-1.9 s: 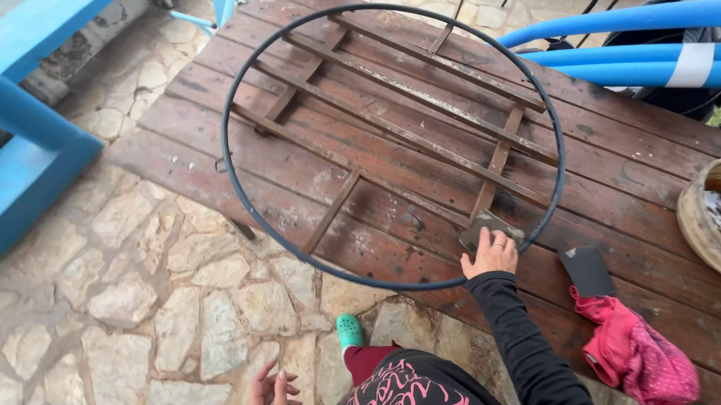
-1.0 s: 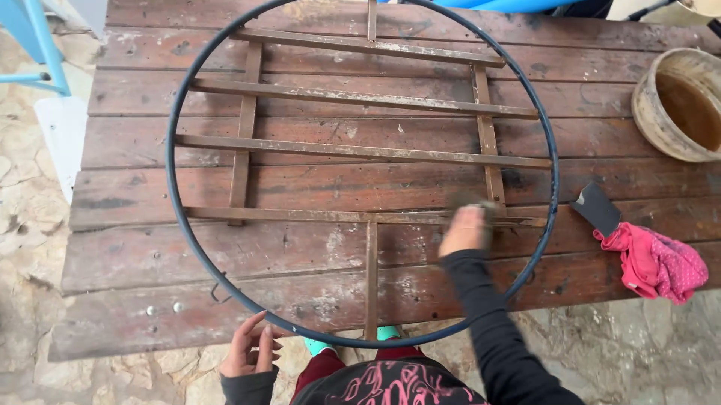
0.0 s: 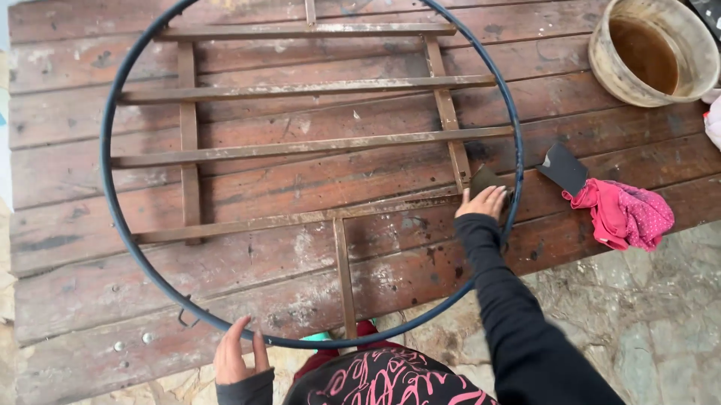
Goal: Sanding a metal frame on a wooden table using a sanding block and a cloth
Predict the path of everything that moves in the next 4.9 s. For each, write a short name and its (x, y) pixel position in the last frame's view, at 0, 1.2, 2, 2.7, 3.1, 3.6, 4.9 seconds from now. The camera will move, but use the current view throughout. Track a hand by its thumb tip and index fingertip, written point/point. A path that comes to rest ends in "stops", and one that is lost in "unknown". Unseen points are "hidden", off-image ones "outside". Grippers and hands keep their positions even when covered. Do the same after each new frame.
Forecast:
dark olive-brown sandpaper piece: (484, 188) (465, 194) (486, 192) (480, 196) (478, 195) (388, 219) (470, 190)
left hand: (256, 332)/(246, 319) (286, 340)/(274, 324) (284, 343)/(273, 329) (282, 350)/(272, 337) (290, 350)/(280, 337) (310, 347)/(300, 335) (306, 358)/(298, 345)
right hand: (463, 191)/(493, 188) (461, 197)/(463, 189) (452, 205)/(478, 190) (446, 212)/(460, 196) (446, 209)/(474, 194) (391, 229)/(404, 202) (436, 206)/(455, 196)

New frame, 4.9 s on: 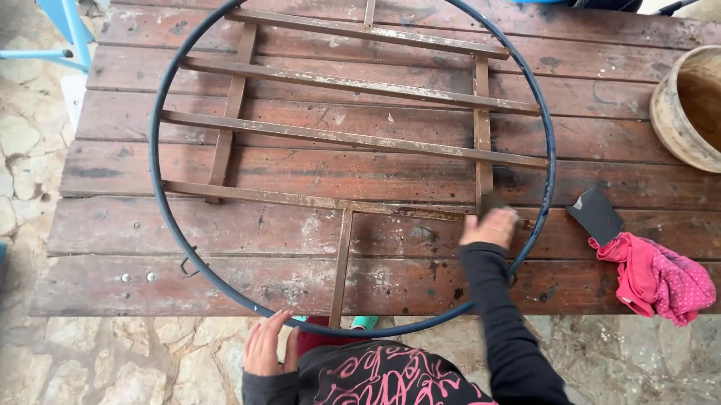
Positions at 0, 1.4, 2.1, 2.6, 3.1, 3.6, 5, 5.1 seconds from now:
dark olive-brown sandpaper piece: (495, 209) (355, 203) (327, 207) (373, 201) (340, 205) (270, 189) (254, 186) (288, 191)
left hand: (294, 328)/(289, 313) (172, 274)/(174, 259) (165, 267)/(166, 252) (154, 265)/(158, 250) (154, 265)/(157, 251) (153, 265)/(157, 252) (138, 278)/(139, 264) (125, 279)/(126, 265)
right hand: (456, 218)/(478, 211) (331, 221)/(364, 202) (312, 216)/(350, 207) (343, 206)/(376, 201) (318, 228)/(342, 205) (255, 214)/(274, 188) (234, 211)/(254, 183) (259, 211)/(282, 185)

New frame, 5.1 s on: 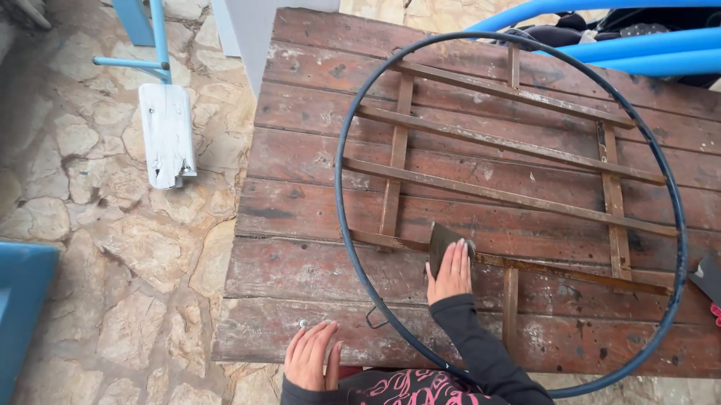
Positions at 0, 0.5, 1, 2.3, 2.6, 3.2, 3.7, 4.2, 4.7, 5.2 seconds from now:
dark olive-brown sandpaper piece: (449, 246) (382, 251) (440, 239) (580, 265) (535, 268) (602, 275) (549, 272) (634, 268) (608, 275) (597, 271)
left hand: (340, 339)/(338, 324) (338, 340)/(335, 326) (332, 343)/(329, 327) (363, 342)/(361, 323) (393, 345)/(391, 325) (498, 369)/(497, 349) (554, 381)/(549, 360) (574, 390)/(566, 368) stops
right hand: (416, 262)/(442, 239) (380, 272)/(395, 243) (414, 257)/(432, 236) (548, 269)/(567, 260) (519, 284)/(537, 263) (566, 286)/(595, 269) (539, 296)/(572, 268) (608, 271)/(639, 273) (583, 276)/(619, 274) (576, 273)/(621, 269)

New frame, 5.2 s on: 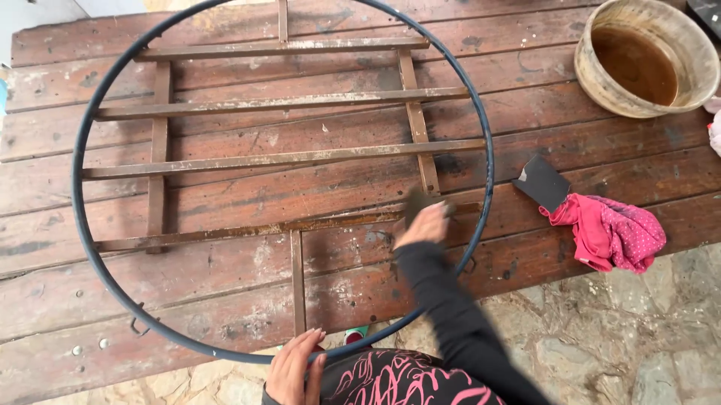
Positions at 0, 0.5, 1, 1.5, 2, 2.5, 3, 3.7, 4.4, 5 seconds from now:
dark olive-brown sandpaper piece: (424, 209) (459, 198) (363, 224) (432, 207) (380, 212) (284, 231) (272, 232) (259, 238) (239, 238) (314, 226)
left hand: (320, 355)/(318, 332) (319, 352)/(317, 330) (316, 356)/(312, 338) (294, 365)/(290, 344) (282, 355)/(281, 333) (228, 360)/(226, 339) (167, 346)/(170, 326) (153, 324)/(152, 312) (151, 311)/(144, 298) (117, 317)/(115, 305)
right hand: (406, 218)/(443, 201) (422, 214)/(452, 199) (364, 251)/(380, 212) (400, 229)/(417, 215) (360, 240)/(380, 209) (285, 261)/(296, 220) (273, 260)/(280, 224) (260, 267)/(265, 226) (242, 272)/(245, 225) (287, 247)/(306, 221)

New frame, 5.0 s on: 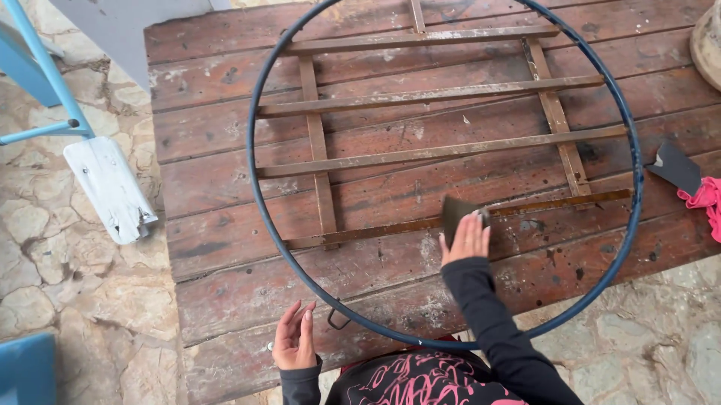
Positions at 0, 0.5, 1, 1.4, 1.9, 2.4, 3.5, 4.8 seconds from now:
dark olive-brown sandpaper piece: (463, 219) (427, 216) (370, 239) (368, 236) (363, 224) (353, 233) (305, 243) (315, 247)
left hand: (308, 317)/(300, 305) (311, 321)/(306, 309) (313, 335)/(308, 323) (334, 363)/(325, 349) (293, 384)/(285, 369) (226, 344)/(220, 326) (206, 355)/(198, 333) (275, 362)/(265, 343)
right hand: (431, 240)/(455, 215) (415, 250)/(436, 213) (379, 267)/(383, 226) (367, 269)/(370, 229) (351, 251)/(359, 219) (342, 260)/(351, 230) (307, 260)/(305, 236) (315, 258)/(301, 239)

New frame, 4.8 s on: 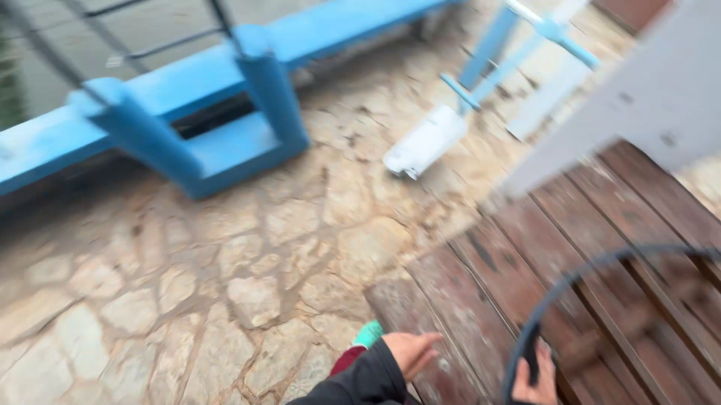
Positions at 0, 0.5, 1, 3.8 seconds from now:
dark olive-brown sandpaper piece: (532, 352) hidden hidden outside
left hand: (438, 354)/(442, 336) (431, 336)/(434, 315) (444, 336)/(447, 317) unknown

